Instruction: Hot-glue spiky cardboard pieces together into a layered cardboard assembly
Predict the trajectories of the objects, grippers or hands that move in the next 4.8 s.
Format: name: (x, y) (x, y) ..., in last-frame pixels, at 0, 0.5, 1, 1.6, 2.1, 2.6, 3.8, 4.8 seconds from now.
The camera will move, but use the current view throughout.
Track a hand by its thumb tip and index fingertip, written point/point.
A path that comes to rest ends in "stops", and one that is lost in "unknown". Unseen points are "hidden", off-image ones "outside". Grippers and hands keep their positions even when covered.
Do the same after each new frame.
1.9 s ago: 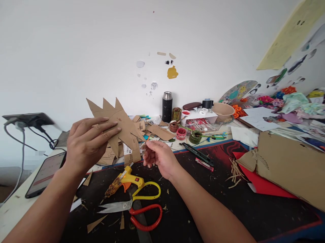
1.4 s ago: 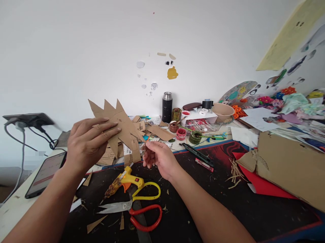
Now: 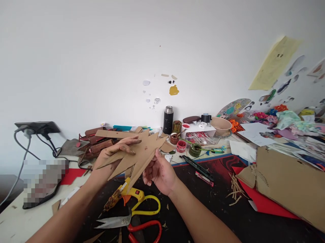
spiky cardboard piece: (137, 151) (140, 158) (165, 143) (163, 143) (162, 143) (163, 144) (160, 145) (159, 145)
left hand: (129, 155)/(132, 156) (134, 153)/(137, 142) (147, 164)/(148, 164) (138, 149)/(132, 161) (137, 150)/(130, 161) (130, 144)/(125, 159) (137, 151)/(132, 155) (132, 151)/(129, 154)
right hand: (156, 144)/(147, 169) (145, 154)/(140, 170) (166, 140)/(159, 149) (164, 141)/(158, 152) (164, 141)/(158, 153) (165, 139)/(159, 150) (162, 139)/(157, 149) (162, 140)/(158, 151)

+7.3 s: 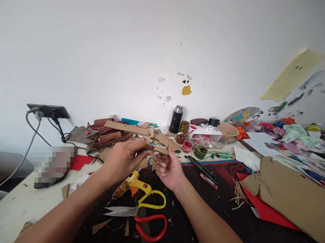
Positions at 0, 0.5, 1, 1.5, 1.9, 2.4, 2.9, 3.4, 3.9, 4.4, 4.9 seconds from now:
spiky cardboard piece: (157, 150) (155, 151) (156, 150) (157, 148) (157, 147) (150, 150) (136, 135) (136, 132) (140, 135) (140, 133) (138, 132)
left hand: (150, 149)/(151, 152) (154, 152)/(155, 155) (152, 160)/(152, 146) (146, 151)/(147, 154) (134, 134)/(134, 129) (141, 145)/(143, 145) (130, 134)/(133, 135) (132, 135)/(138, 136) (133, 137)/(143, 140) (135, 141)/(146, 142) (131, 140)/(144, 139)
right hand: (166, 143)/(161, 157) (160, 145)/(160, 159) (161, 144)/(162, 160) (159, 145)/(161, 161) (161, 144)/(162, 161) (157, 147)/(159, 169) (164, 144)/(160, 158) (171, 141)/(161, 151) (171, 139)/(161, 154) (166, 142)/(162, 156) (162, 145)/(161, 157)

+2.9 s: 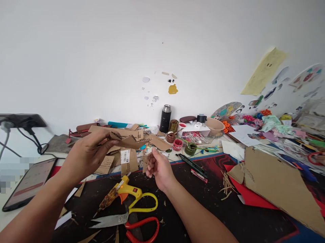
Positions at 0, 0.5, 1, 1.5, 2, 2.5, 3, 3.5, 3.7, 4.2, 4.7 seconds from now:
spiky cardboard piece: (121, 139) (121, 135) (125, 138) (125, 136) (123, 135) (123, 134) (124, 134) (124, 134) (128, 136) (126, 135) (125, 135)
left hand: (114, 139)/(118, 139) (116, 139)/(123, 140) (118, 141)/(128, 143) (120, 145)/(131, 145) (115, 144)/(129, 143) (116, 145)/(130, 143) (116, 144)/(129, 143) (118, 145)/(131, 144) (120, 148)/(135, 146) (119, 146)/(131, 145) (117, 144)/(129, 143)
right hand: (152, 145)/(150, 160) (158, 142)/(150, 153) (158, 140)/(150, 156) (153, 143)/(151, 158) (149, 147)/(150, 159) (153, 142)/(147, 157) (148, 146)/(148, 160) (152, 143)/(147, 158) (149, 145)/(148, 160) (147, 147)/(146, 160) (146, 147)/(146, 160)

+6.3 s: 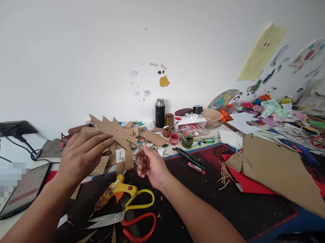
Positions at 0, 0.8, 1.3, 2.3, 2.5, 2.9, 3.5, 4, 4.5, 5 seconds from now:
spiky cardboard piece: (112, 134) (87, 126) (108, 127) (120, 159) (120, 159) (125, 143) (127, 153) (127, 152) (132, 154) (132, 153)
left hand: (103, 143)/(117, 140) (74, 134)/(79, 131) (90, 129)/(85, 130) (117, 136)/(116, 141) (116, 135)/(119, 139) (114, 144)/(115, 143) (124, 150)/(123, 145) (124, 151)/(122, 152) (128, 147)/(128, 151) (127, 149)/(123, 154)
right hand: (141, 141)/(138, 157) (137, 145)/(137, 159) (139, 144)/(137, 158) (134, 148)/(135, 160) (134, 147)/(137, 160) (137, 145)/(138, 152) (140, 143)/(141, 156) (136, 146)/(139, 158) (143, 141)/(144, 154) (141, 142)/(144, 154)

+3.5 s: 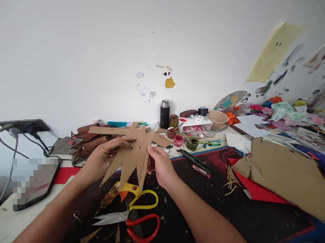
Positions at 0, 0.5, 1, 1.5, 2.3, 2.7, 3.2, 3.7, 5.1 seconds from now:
spiky cardboard piece: (134, 153) (134, 152) (138, 154) (138, 154) (132, 143) (134, 150) (133, 152) (125, 149) (130, 154)
left hand: (130, 150)/(130, 145) (131, 151)/(128, 152) (135, 147)/(134, 151) (134, 149)/(130, 154) (126, 144)/(126, 145) (119, 147)/(129, 152) (133, 149)/(135, 145) (132, 146)/(132, 144) (135, 161)/(136, 147)
right hand: (146, 143)/(147, 157) (143, 146)/(145, 158) (149, 142)/(149, 154) (148, 143)/(149, 154) (145, 146)/(148, 158) (146, 142)/(143, 152) (139, 150)/(139, 158) (133, 155)/(136, 164) (136, 153)/(141, 162)

